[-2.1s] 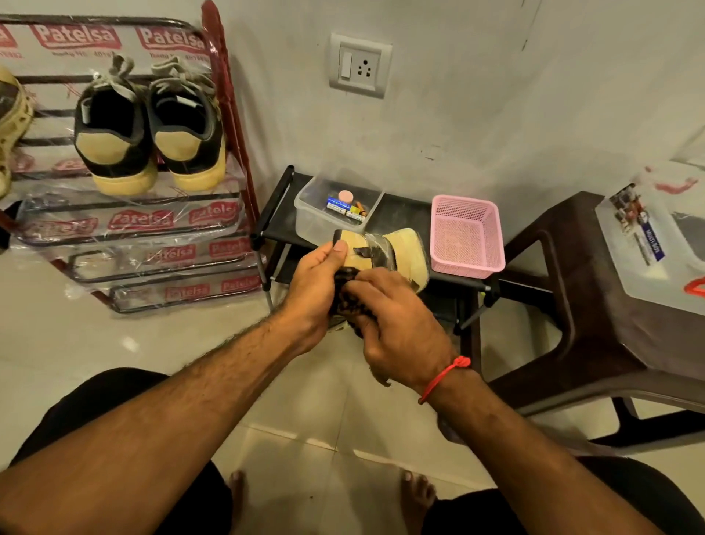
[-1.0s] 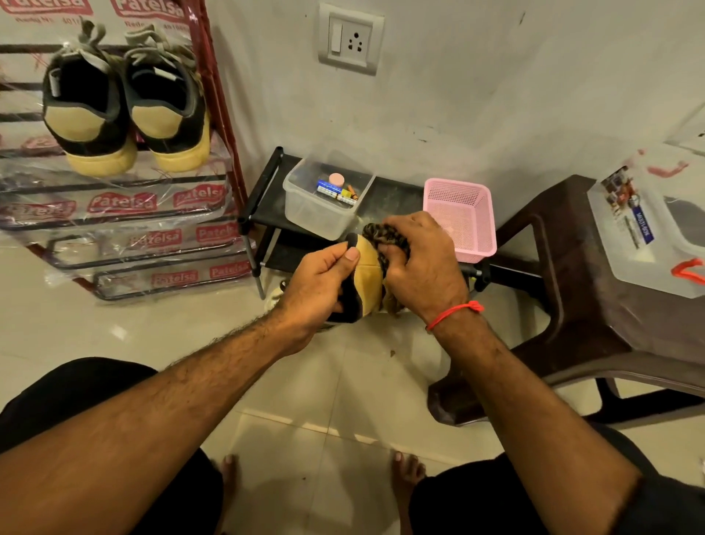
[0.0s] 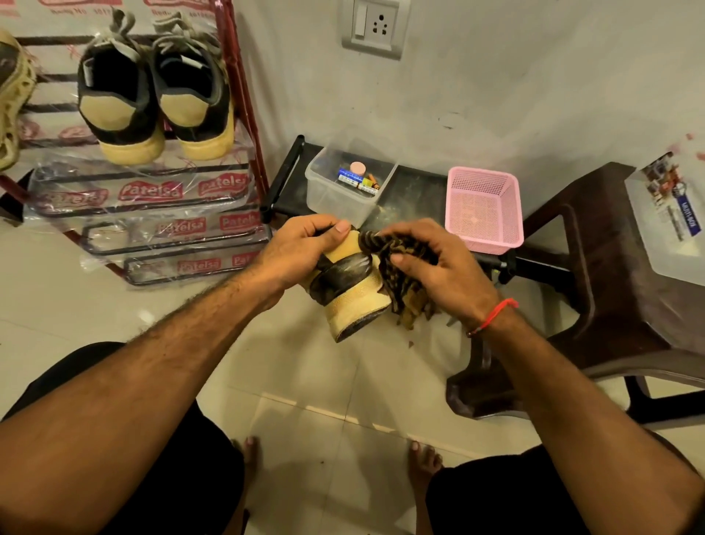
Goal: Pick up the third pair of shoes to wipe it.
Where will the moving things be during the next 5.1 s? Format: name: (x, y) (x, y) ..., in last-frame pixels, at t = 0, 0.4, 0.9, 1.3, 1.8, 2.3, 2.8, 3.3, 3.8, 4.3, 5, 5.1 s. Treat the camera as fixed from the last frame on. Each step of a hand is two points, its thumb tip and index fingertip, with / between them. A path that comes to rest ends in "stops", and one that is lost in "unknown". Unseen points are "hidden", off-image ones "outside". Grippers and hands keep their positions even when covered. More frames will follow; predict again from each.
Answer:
cream and grey sneaker with N logo: (346, 282) (336, 295) (330, 306) (341, 303) (342, 300) (346, 292) (349, 291) (328, 272) (336, 248) (371, 266) (351, 234) (349, 245)
brown striped cloth: (401, 270) (381, 271) (365, 293) (369, 278) (394, 270) (401, 275) (402, 279) (347, 263) (349, 276) (399, 236) (384, 261) (383, 266)
left hand: (346, 222)/(355, 237) (341, 223)/(355, 244) (345, 233)/(350, 259) (346, 232)/(356, 251) (348, 228)/(356, 254) (345, 227)/(364, 247) (347, 226)/(356, 251) (326, 217)/(339, 230) (312, 212)/(326, 218) (356, 228)/(363, 231) (329, 191)/(341, 195) (352, 209)/(354, 200)
right hand: (388, 259)/(375, 238) (368, 267)/(363, 259) (345, 292)/(342, 284) (355, 274)/(354, 267) (372, 253)/(370, 252) (384, 242)/(382, 244) (384, 247)/(383, 247) (341, 281)/(342, 249) (343, 279)/(343, 260) (398, 217)/(402, 207) (378, 233)/(380, 226) (379, 234)/(380, 225)

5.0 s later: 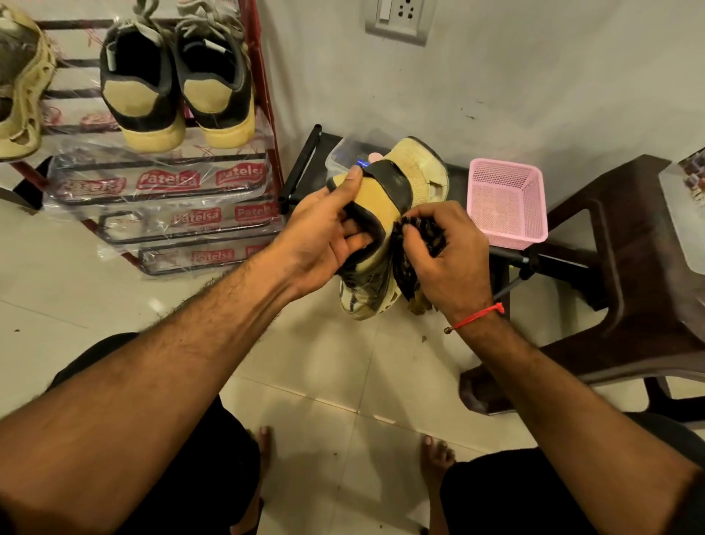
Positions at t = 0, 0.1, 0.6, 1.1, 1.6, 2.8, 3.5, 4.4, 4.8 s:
cream and grey sneaker with N logo: (380, 226) (378, 237) (382, 262) (370, 276) (371, 263) (368, 259) (444, 221) (357, 292) (342, 293)
brown striped cloth: (414, 254) (413, 259) (430, 222) (400, 239) (411, 224) (423, 255) (472, 298) (412, 292) (367, 310)
left hand: (360, 181)/(370, 186) (384, 199)/(383, 191) (367, 198)/(374, 184) (365, 202)/(382, 192) (343, 192)/(353, 177) (346, 169)/(363, 163) (439, 275)/(456, 189) (347, 208)/(362, 205) (348, 211)/(353, 232)
right hand: (409, 225)/(411, 218) (411, 226)/(411, 217) (419, 202)/(425, 173) (396, 228)/(386, 204) (397, 232)/(400, 209) (415, 219)/(423, 203) (480, 244)/(497, 236) (403, 263)/(405, 241) (361, 311)/(343, 279)

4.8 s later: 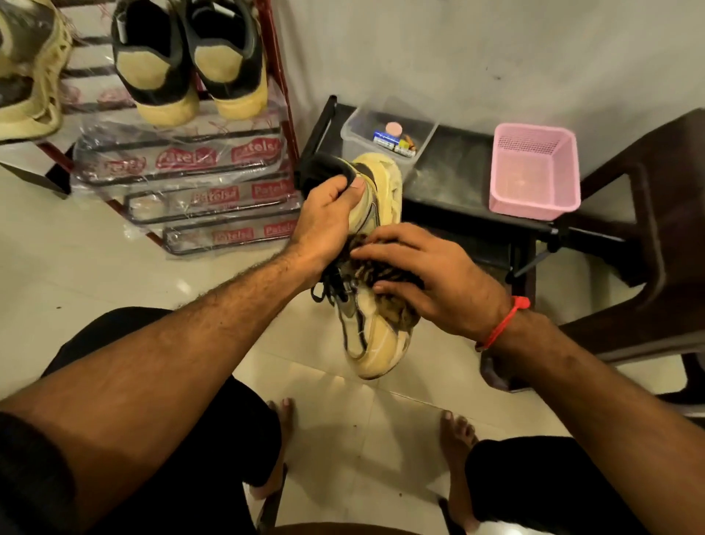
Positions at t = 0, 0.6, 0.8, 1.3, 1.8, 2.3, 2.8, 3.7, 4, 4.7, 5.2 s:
cream and grey sneaker with N logo: (358, 265) (361, 252) (374, 288) (363, 270) (364, 288) (372, 289) (359, 243) (367, 216) (351, 226) (366, 237) (383, 246)
brown striped cloth: (383, 280) (367, 307) (400, 244) (386, 277) (409, 239) (427, 225) (374, 313) (439, 250) (399, 249) (407, 253) (424, 222)
left hand: (363, 180)/(369, 202) (364, 184)/(365, 207) (371, 195)/(375, 216) (365, 183)/(378, 200) (373, 197)/(389, 211) (396, 207)/(405, 220) (364, 178)/(375, 191) (377, 189)/(343, 161) (373, 188)/(354, 163) (383, 184)/(370, 188) (382, 180)/(381, 178)
right hand: (378, 282)/(359, 249) (370, 281)/(357, 269) (391, 246)/(382, 231) (382, 269)/(370, 254) (398, 241)/(386, 228) (427, 206)/(420, 186) (369, 309)/(356, 297) (430, 216)/(434, 199) (394, 234)/(389, 207) (402, 238)/(388, 223) (419, 215)/(409, 199)

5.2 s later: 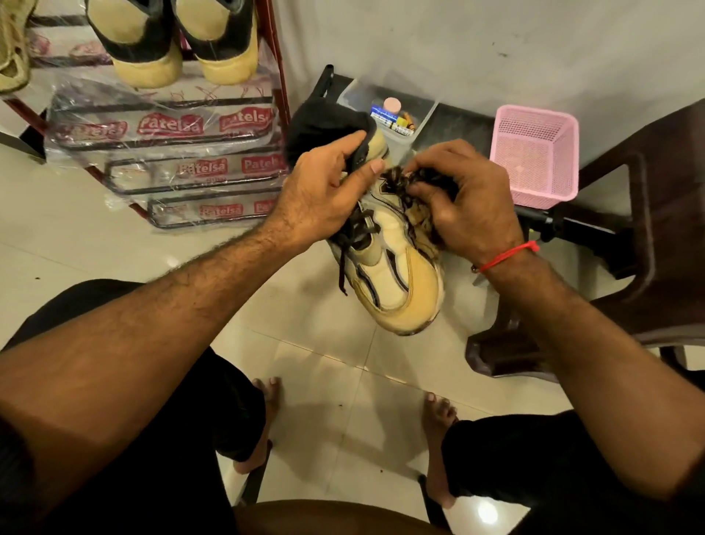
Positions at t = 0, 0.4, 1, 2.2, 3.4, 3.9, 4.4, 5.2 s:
cream and grey sneaker with N logo: (374, 226) (344, 205) (343, 213) (371, 202) (391, 212) (399, 202) (383, 199) (375, 207)
brown striped cloth: (419, 203) (424, 287) (421, 300) (413, 171) (452, 137) (475, 137) (420, 172) (391, 194)
left hand: (376, 156)/(375, 153) (342, 134)/(346, 126) (340, 133)/(333, 123) (357, 162)/(372, 177) (362, 196)/(391, 202) (395, 184)/(394, 183) (376, 179)/(391, 188) (368, 172)/(392, 178)
right hand: (413, 195)/(404, 178) (393, 261)/(379, 246) (395, 295)/(381, 291) (396, 205)/(402, 166) (459, 136)/(452, 114) (463, 134)/(484, 97) (438, 143)/(433, 121) (399, 189)/(398, 174)

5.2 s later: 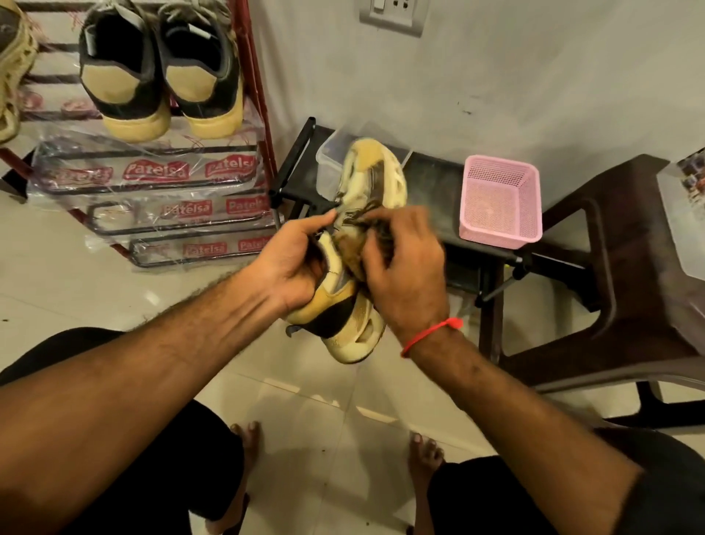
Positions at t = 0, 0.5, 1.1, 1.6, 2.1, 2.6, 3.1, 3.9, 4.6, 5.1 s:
cream and grey sneaker with N logo: (350, 254) (350, 248) (357, 222) (326, 283) (312, 321) (330, 314) (342, 307) (350, 308) (352, 291) (341, 288)
brown striped cloth: (363, 243) (370, 249) (407, 262) (399, 332) (409, 369) (418, 325) (419, 287) (404, 286) (339, 359) (400, 275)
left hand: (342, 221)/(365, 227) (344, 221)/(363, 225) (338, 201)/(360, 202) (342, 260)/(313, 250) (320, 270)/(300, 276) (308, 247)/(315, 259) (317, 246)/(329, 260) (353, 273)/(342, 261) (329, 263)/(326, 251) (312, 253)/(309, 242)
right hand: (371, 238)/(370, 224) (377, 224)/(379, 211) (406, 220)/(398, 210) (396, 286)/(397, 273) (408, 323)/(406, 307) (418, 289)/(425, 261) (412, 296)/(412, 261) (399, 293)/(399, 262) (349, 333)/(337, 305) (402, 289)/(395, 264)

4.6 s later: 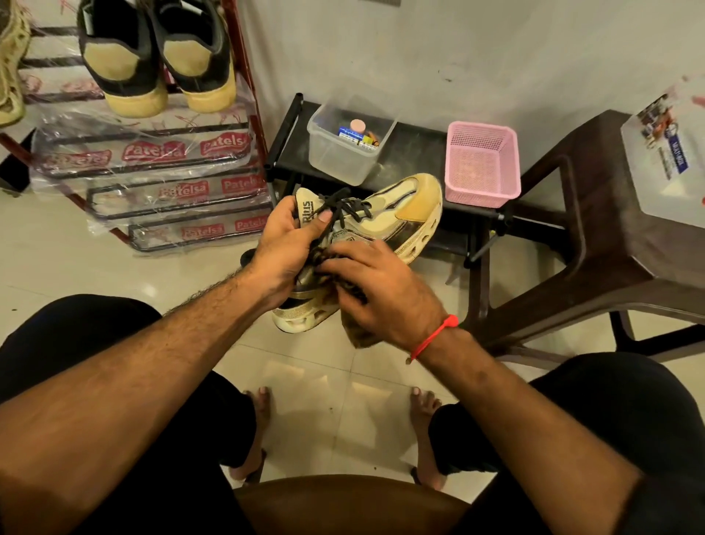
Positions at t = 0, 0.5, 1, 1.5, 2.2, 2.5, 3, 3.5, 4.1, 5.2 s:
cream and grey sneaker with N logo: (350, 240) (341, 240) (344, 250) (338, 243) (340, 236) (347, 229) (345, 236) (342, 263) (345, 250) (352, 300)
brown striped cloth: (344, 296) (392, 221) (417, 213) (374, 267) (413, 224) (461, 207) (450, 206) (393, 261) (360, 272) (386, 265)
left hand: (329, 216)/(325, 206) (313, 208)/(309, 201) (320, 213)/(318, 204) (313, 207)/(307, 195) (340, 218)/(335, 198) (344, 220)/(338, 200) (337, 214)/(331, 195) (358, 242)/(341, 219) (345, 224)/(354, 245) (361, 275)/(364, 288)
right hand: (351, 273)/(339, 250) (395, 233)/(388, 212) (403, 231)/(397, 206) (369, 265)/(364, 242) (407, 240)/(396, 214) (459, 215)/(455, 187) (441, 215)/(439, 188) (383, 238)/(386, 210) (352, 276)/(337, 248) (374, 261)/(361, 246)

